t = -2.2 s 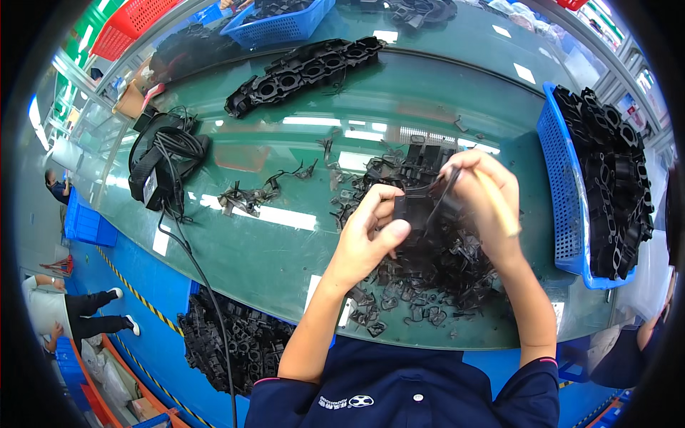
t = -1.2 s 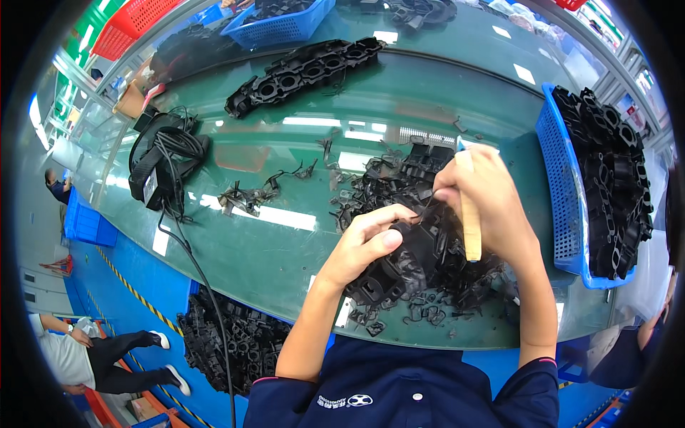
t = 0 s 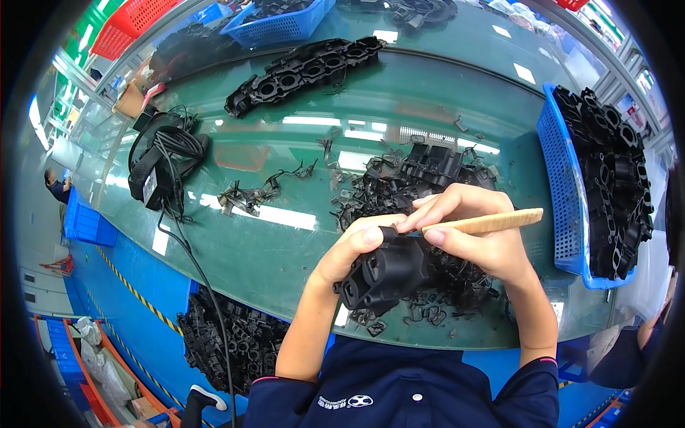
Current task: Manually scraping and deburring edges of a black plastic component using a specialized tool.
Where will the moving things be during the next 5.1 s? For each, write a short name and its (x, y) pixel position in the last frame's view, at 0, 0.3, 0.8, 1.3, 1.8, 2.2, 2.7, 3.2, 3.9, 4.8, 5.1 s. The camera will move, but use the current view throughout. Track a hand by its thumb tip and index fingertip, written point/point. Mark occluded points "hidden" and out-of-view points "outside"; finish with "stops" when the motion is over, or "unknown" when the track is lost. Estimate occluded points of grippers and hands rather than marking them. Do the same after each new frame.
black plastic twin-bore housing: (387, 270) (388, 270) (377, 252) (392, 202) (434, 162) (406, 204) (376, 186) (395, 195) (393, 210) (380, 206) (377, 207)
tape-wrapped deburring knife: (479, 224) (476, 233) (526, 161) (459, 227) (510, 176) (493, 196) (472, 213) (471, 211) (504, 219) (457, 234) (454, 237)
left hand: (373, 232)/(417, 228) (379, 235)/(415, 232) (338, 207)/(411, 217) (326, 181)/(379, 170) (400, 217)/(393, 202) (421, 247)/(362, 164) (390, 204)/(341, 174) (405, 225)/(369, 174) (409, 228)/(395, 186) (356, 197)/(368, 177) (354, 198)/(365, 176)
right hand: (427, 234)/(422, 226) (423, 243)/(424, 232) (504, 144)/(507, 139) (409, 235)/(416, 179) (479, 152)/(452, 155) (448, 166)/(421, 173) (428, 193)/(424, 167) (420, 217)/(428, 165) (485, 185)/(447, 158) (415, 221)/(420, 211) (413, 227)/(417, 218)

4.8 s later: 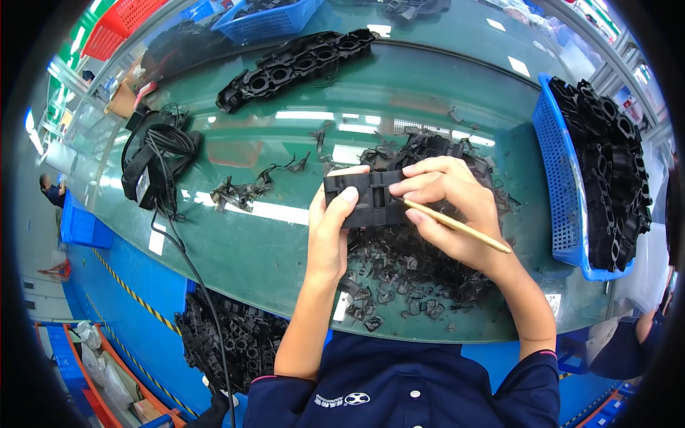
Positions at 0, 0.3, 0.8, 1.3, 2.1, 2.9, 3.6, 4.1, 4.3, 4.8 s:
black plastic twin-bore housing: (375, 198) (372, 198) (373, 199) (372, 199) (371, 202) (379, 214) (382, 214) (397, 222) (392, 215) (386, 207)
tape-wrapped deburring knife: (455, 225) (452, 228) (447, 233) (450, 229) (522, 157) (446, 243) (445, 249) (529, 165) (522, 193) (465, 216)
left hand: (350, 189)/(363, 169) (348, 190)/(359, 167) (354, 191)/(358, 170) (357, 194)/(356, 172) (333, 189)/(356, 182) (336, 185)/(375, 186) (350, 184)/(381, 188) (354, 181)/(392, 200) (336, 176)/(383, 191) (338, 180)/(373, 176)
right hand: (411, 212)/(416, 201) (409, 219)/(414, 209) (410, 218)/(415, 213) (408, 220)/(414, 211) (489, 130)/(482, 135) (408, 240)/(406, 229) (411, 239)/(408, 230) (496, 139)/(492, 143) (485, 198)/(490, 191) (418, 213)/(419, 198)

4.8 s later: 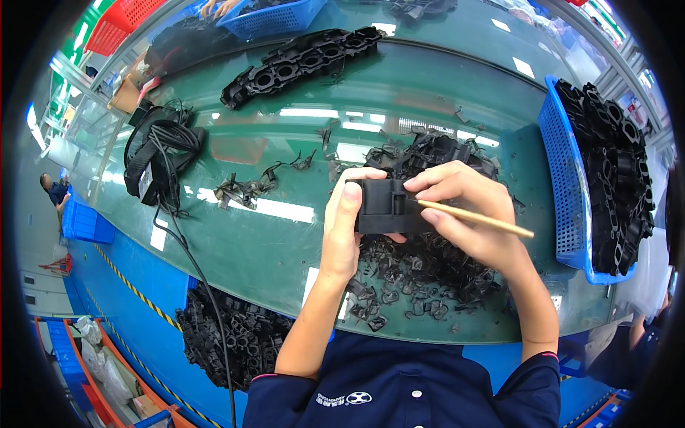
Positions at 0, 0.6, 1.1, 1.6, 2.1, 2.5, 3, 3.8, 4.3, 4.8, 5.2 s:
black plastic twin-bore housing: (394, 207) (403, 207) (405, 207) (404, 214) (406, 220) (402, 214) (408, 227) (416, 236) (416, 234) (419, 231) (403, 218)
tape-wrapped deburring knife: (473, 217) (449, 213) (460, 206) (433, 230) (492, 199) (439, 226) (457, 220) (469, 220) (457, 226) (483, 206) (482, 217)
left hand: (347, 179)/(381, 175) (397, 195)/(400, 184) (388, 191)/(396, 189) (401, 200)/(397, 195) (369, 185)/(388, 208) (384, 190)/(394, 201) (361, 228)/(399, 206) (414, 242)/(401, 214) (393, 223)/(399, 212) (388, 222)/(399, 213) (325, 188)/(387, 192)
right hand: (426, 214)/(428, 199) (423, 204)/(425, 187) (436, 190)/(442, 179) (420, 219)/(428, 211) (441, 179)/(441, 193) (420, 208)/(423, 202) (421, 207)/(427, 191) (421, 200)/(421, 191) (417, 210)/(431, 205) (440, 187)/(438, 201) (441, 183)/(448, 182)

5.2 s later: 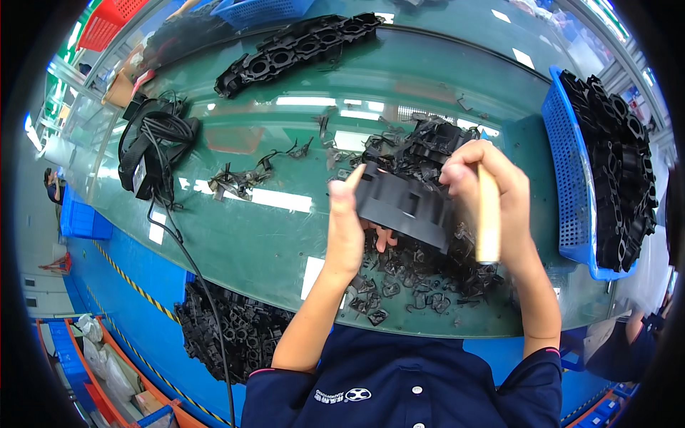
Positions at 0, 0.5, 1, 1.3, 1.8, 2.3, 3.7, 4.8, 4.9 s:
black plastic twin-bore housing: (405, 209) (390, 186) (394, 195) (384, 189) (394, 193) (385, 190) (389, 220) (381, 243) (382, 243)
tape-wrapped deburring knife: (487, 209) (485, 205) (496, 213) (539, 190) (509, 214) (507, 209) (502, 222) (467, 262) (467, 271)
left hand: (322, 177)/(386, 181) (353, 205)/(382, 153) (410, 232)/(383, 170) (392, 220)/(384, 183) (399, 225)/(392, 190) (384, 217)/(393, 192) (325, 167)/(411, 178) (358, 189)/(414, 184) (361, 195)/(413, 189)
right hand: (444, 172)/(451, 172) (443, 176)/(447, 152) (450, 178)/(450, 164) (495, 139)/(478, 149) (458, 178)/(464, 185) (450, 173)/(462, 179) (493, 208)/(435, 171) (412, 241)/(427, 231) (410, 243)/(421, 236)

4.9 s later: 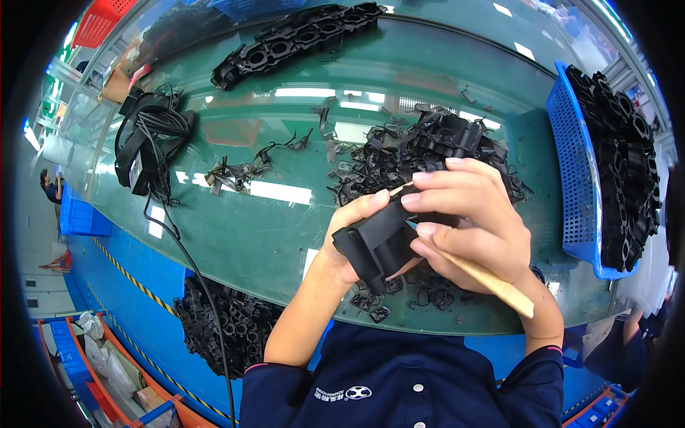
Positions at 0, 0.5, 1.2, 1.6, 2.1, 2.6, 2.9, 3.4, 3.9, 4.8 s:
black plastic twin-bore housing: (385, 240) (398, 239) (407, 187) (393, 196) (386, 203) (384, 205) (384, 207) (389, 206) stops
tape-wrapped deburring knife: (475, 271) (507, 211) (516, 202) (504, 177) (494, 220) (497, 233) (499, 225) (495, 243) (536, 193) (525, 209)
left hand: (363, 188)/(418, 183) (356, 184)/(427, 193) (375, 216)/(418, 164) (339, 175)/(389, 163) (330, 184)/(377, 160) (348, 208)/(371, 160) (346, 216)/(370, 158) (354, 214)/(364, 159) (376, 252)/(357, 155) (433, 264)/(335, 135)
right hand: (415, 240)/(428, 234) (450, 200)/(469, 193) (459, 180)/(464, 168) (461, 172)/(465, 168) (434, 214)/(439, 200) (430, 226)/(448, 214) (432, 229)/(450, 215) (428, 219)/(447, 212) (485, 155)/(461, 142) (475, 188)/(457, 168)

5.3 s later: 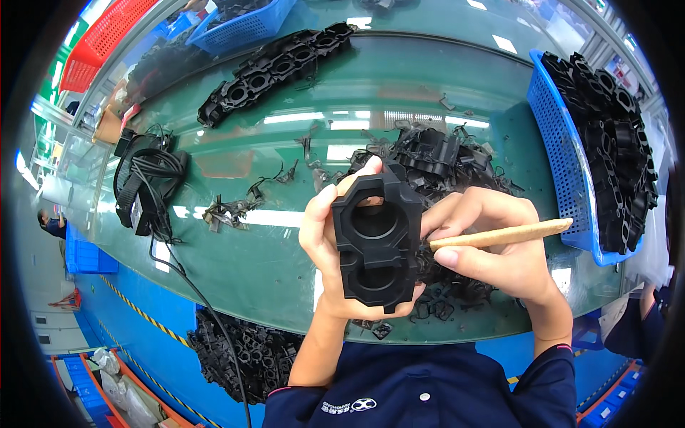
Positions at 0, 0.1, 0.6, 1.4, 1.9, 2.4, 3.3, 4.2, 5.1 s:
black plastic twin-bore housing: (377, 240) (379, 239) (382, 246) (373, 247) (393, 222) (379, 220) (385, 226) (378, 226) (384, 250)
tape-wrapped deburring knife: (497, 235) (498, 237) (491, 256) (499, 289) (497, 228) (485, 252) (465, 284) (474, 254) (466, 201)
left hand: (427, 282)/(322, 186) (429, 282)/(325, 189) (430, 288)/(330, 199) (434, 302)/(315, 201) (408, 289)/(317, 186) (389, 243)/(343, 178) (406, 257)/(323, 195) (402, 255)/(321, 193) (379, 233)/(358, 184)
right hand: (441, 254)/(447, 244) (440, 254)/(449, 246) (429, 264)/(445, 255) (438, 267)/(449, 263) (435, 232)/(442, 223) (429, 243)/(436, 235) (423, 239)/(432, 242) (415, 241)/(426, 236) (444, 233)/(443, 219)

